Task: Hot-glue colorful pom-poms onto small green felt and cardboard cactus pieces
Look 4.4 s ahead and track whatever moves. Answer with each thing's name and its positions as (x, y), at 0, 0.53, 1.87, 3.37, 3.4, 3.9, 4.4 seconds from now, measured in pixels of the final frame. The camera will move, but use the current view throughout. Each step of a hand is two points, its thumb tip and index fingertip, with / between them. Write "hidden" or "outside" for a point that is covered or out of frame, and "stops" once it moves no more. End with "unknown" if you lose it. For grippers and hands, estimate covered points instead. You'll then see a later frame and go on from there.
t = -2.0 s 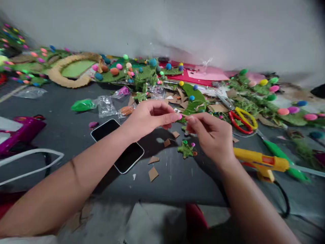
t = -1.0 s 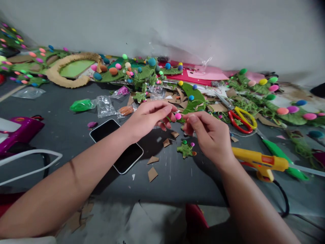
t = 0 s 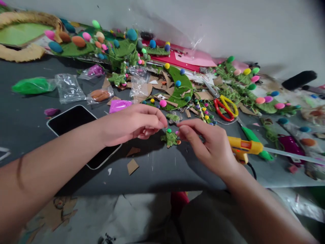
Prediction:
yellow hot glue gun: (244, 146) (244, 146) (244, 146) (214, 153) stops
small orange clay ball: hidden (175, 135) (166, 131) (161, 133) (161, 133) hidden hidden
left hand: (166, 125)/(165, 128) (174, 132)/(175, 136) (171, 138)/(167, 135) (164, 139)/(160, 137) (164, 139)/(160, 136) (166, 138)/(160, 138) (167, 139)/(160, 140)
right hand: (181, 132)/(177, 129) (172, 139)/(174, 136) (249, 165)/(247, 162) (205, 161)/(198, 159) (205, 161)/(198, 159) (203, 163)/(196, 163) (204, 163)/(195, 163)

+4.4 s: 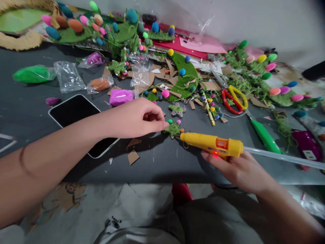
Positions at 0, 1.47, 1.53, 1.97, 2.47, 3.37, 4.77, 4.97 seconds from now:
yellow hot glue gun: (217, 144) (261, 141) (260, 142) (250, 136) stops
small orange clay ball: hidden (165, 129) (165, 129) (167, 130) hidden hidden (174, 135) (173, 134)
left hand: (169, 130)/(161, 131) (169, 134)/(164, 133) (169, 135)/(163, 133) (171, 136)/(167, 134) (179, 130)/(170, 135) (165, 127)/(160, 121) (164, 131)/(160, 131) (164, 131)/(160, 131)
right hand: (207, 156)/(197, 156) (243, 149)/(237, 143) (244, 149)/(236, 145) (233, 149)/(233, 140) (223, 187)/(230, 184) (187, 139)/(185, 140) (178, 138)/(173, 134) (179, 138)/(173, 133)

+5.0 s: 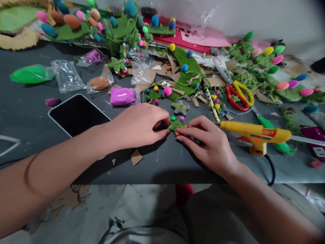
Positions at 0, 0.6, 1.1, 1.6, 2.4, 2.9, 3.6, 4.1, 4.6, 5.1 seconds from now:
yellow hot glue gun: (259, 134) (259, 134) (259, 134) (259, 134) (259, 134) (259, 134) (253, 118) (229, 114) (225, 114) (226, 115)
small orange clay ball: hidden hidden (175, 117) hidden hidden hidden hidden (157, 101) stops
left hand: (168, 130)/(163, 130) (173, 95)/(183, 104) (169, 74)/(180, 95) (161, 104)/(170, 104) (185, 121)/(184, 119) (165, 95)/(165, 98) (167, 96)/(167, 100) (166, 106)/(164, 105) (166, 109)/(166, 107) (165, 110)/(165, 108)
right hand: (183, 137)/(177, 132) (168, 124)/(164, 111) (173, 123)/(172, 117) (203, 124)/(199, 119) (176, 130)/(175, 116) (260, 156)/(249, 145) (233, 132)/(228, 135) (211, 124)/(212, 127) stops

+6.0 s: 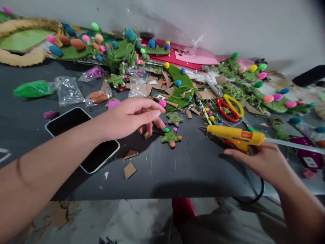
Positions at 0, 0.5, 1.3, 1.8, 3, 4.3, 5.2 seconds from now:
left hand: (162, 114)/(165, 114) (168, 121)/(175, 118) (160, 123)/(176, 118) (158, 128)/(173, 122) (157, 128)/(172, 123) (118, 109)/(123, 94) (39, 110)/(45, 104)
right hand: (224, 150)/(230, 140) (203, 176)/(198, 158) (201, 118)/(195, 121) (181, 120)/(179, 120) (190, 125)/(175, 124) (203, 140)/(187, 115) (197, 146)/(183, 128)

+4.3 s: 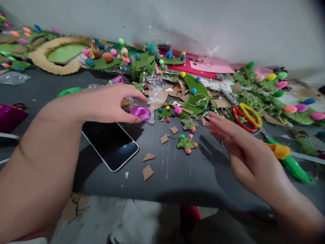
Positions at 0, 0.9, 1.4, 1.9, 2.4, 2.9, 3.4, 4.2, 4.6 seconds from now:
bag of green clay: (70, 91) (70, 91) (70, 91) (74, 90) (185, 111) (171, 108) (161, 102) (166, 111) (166, 104)
left hand: (140, 114)/(144, 100) (78, 112)/(80, 107) (94, 98)/(95, 96) (89, 101)/(88, 88) (182, 121)/(198, 107) (179, 122)/(178, 102) (170, 115)/(174, 100) (174, 126)/(177, 103) (170, 116)/(174, 96)
right hand: (222, 149)/(208, 124) (215, 155)/(202, 136) (207, 158)/(193, 143) (216, 169)/(201, 157) (206, 133)/(198, 124) (187, 113)/(183, 100) (176, 109)/(174, 103) (173, 118)/(170, 115) (183, 104)/(182, 113)

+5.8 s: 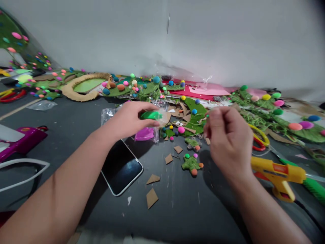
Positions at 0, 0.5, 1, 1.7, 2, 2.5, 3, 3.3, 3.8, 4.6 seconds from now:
bag of green clay: (152, 116) (148, 113) (142, 124) (139, 119) (138, 117) stops
bag of bright magenta clay: (145, 134) (145, 134) (145, 134) (162, 130) (164, 133) (166, 133) (156, 127) (145, 125) (153, 129) hidden
small pinch of magenta clay: hidden hidden hidden hidden hidden hidden hidden (181, 126) (186, 130) (180, 135)
left hand: (162, 125)/(160, 113) (155, 118)/(156, 110) (153, 138)/(153, 127) (166, 137)/(171, 129) (168, 141)/(173, 130) (170, 140)/(175, 127) (162, 132)/(165, 123) (151, 127)/(149, 122) (164, 130)/(175, 123) (183, 133)/(181, 138)
right hand: (210, 112)/(205, 124) (185, 127)/(179, 127) (184, 128)/(179, 129) (177, 135)/(173, 133) (174, 138)/(172, 133) (180, 134)/(177, 136) (194, 120)/(193, 127) (183, 127)/(180, 123) (177, 131)/(182, 127) (177, 139)/(172, 129)

